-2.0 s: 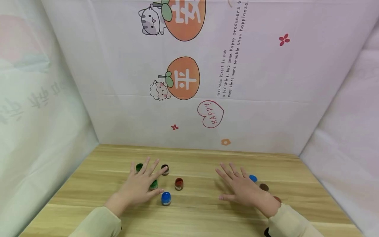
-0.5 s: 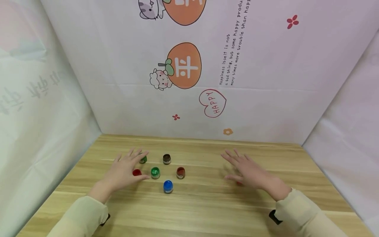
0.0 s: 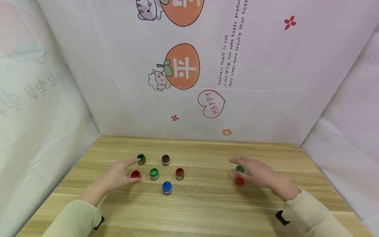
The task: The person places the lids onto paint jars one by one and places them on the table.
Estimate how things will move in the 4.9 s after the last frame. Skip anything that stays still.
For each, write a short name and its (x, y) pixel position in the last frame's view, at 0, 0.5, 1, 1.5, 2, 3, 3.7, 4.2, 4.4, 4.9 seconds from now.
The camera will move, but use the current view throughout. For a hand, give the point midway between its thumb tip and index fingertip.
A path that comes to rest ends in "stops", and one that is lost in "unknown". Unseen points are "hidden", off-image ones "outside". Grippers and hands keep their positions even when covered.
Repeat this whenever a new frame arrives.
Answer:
red paint jar: (136, 175) (136, 175) (136, 175) (136, 176) (136, 176) (139, 172) (148, 166) (162, 163) (167, 164) (179, 167)
red lid: (239, 181) (239, 181) (239, 181) (239, 181) (239, 181) (239, 180) (240, 171) (233, 166) (228, 165) (217, 162)
left hand: (145, 170) (139, 171) (141, 178) (142, 177) (142, 179) (145, 174) (152, 168) (166, 165) (171, 166) (183, 169)
right hand: (236, 167) (242, 172) (237, 181) (237, 185) (240, 185) (238, 182) (239, 173) (232, 169) (228, 168) (217, 165)

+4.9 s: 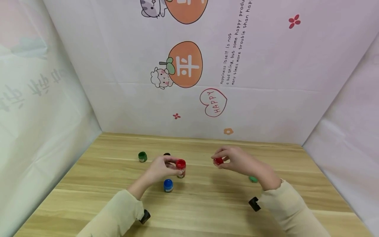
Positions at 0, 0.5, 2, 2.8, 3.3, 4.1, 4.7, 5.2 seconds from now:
red paint jar: (181, 165) (189, 167) (195, 173) (195, 175) stops
red lid: (219, 161) (207, 161) (197, 170) (196, 171) stops
left hand: (184, 167) (193, 168) (201, 174) stops
right hand: (219, 164) (207, 165) (197, 173) (197, 174) stops

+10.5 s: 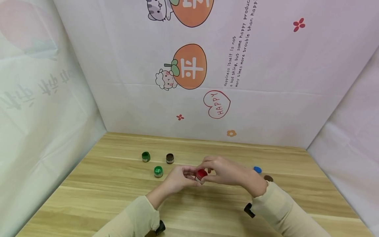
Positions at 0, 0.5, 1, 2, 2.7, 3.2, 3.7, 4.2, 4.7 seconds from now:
red paint jar: (200, 178) (201, 176) (200, 176) (205, 164) (222, 162) (227, 164) (228, 166) stops
red lid: (201, 174) (201, 173) (201, 172) (206, 161) (223, 159) (228, 161) (229, 164) stops
left hand: (205, 178) (205, 178) (205, 177) (199, 166) (185, 172) (177, 180) (177, 184) stops
right hand: (202, 177) (203, 177) (202, 176) (207, 163) (223, 161) (228, 163) (229, 166) (230, 166) (237, 165)

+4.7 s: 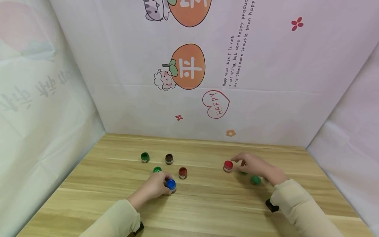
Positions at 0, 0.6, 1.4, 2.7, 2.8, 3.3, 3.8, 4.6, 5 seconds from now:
blue paint jar: (171, 186) (175, 182) (181, 177) (186, 176) (187, 176) (190, 177) (193, 177) (196, 178) (196, 179)
blue lid: hidden hidden (257, 169) (254, 164) (253, 165) (244, 165) (233, 166) (209, 170) (201, 174)
left hand: (176, 187) (181, 184) (185, 179) (190, 178) (191, 178) (194, 178) (197, 179) (200, 180) (202, 180)
right hand: (237, 165) (251, 168) (258, 171) (254, 167) (253, 167) (244, 168) (233, 169) (210, 173) (203, 177)

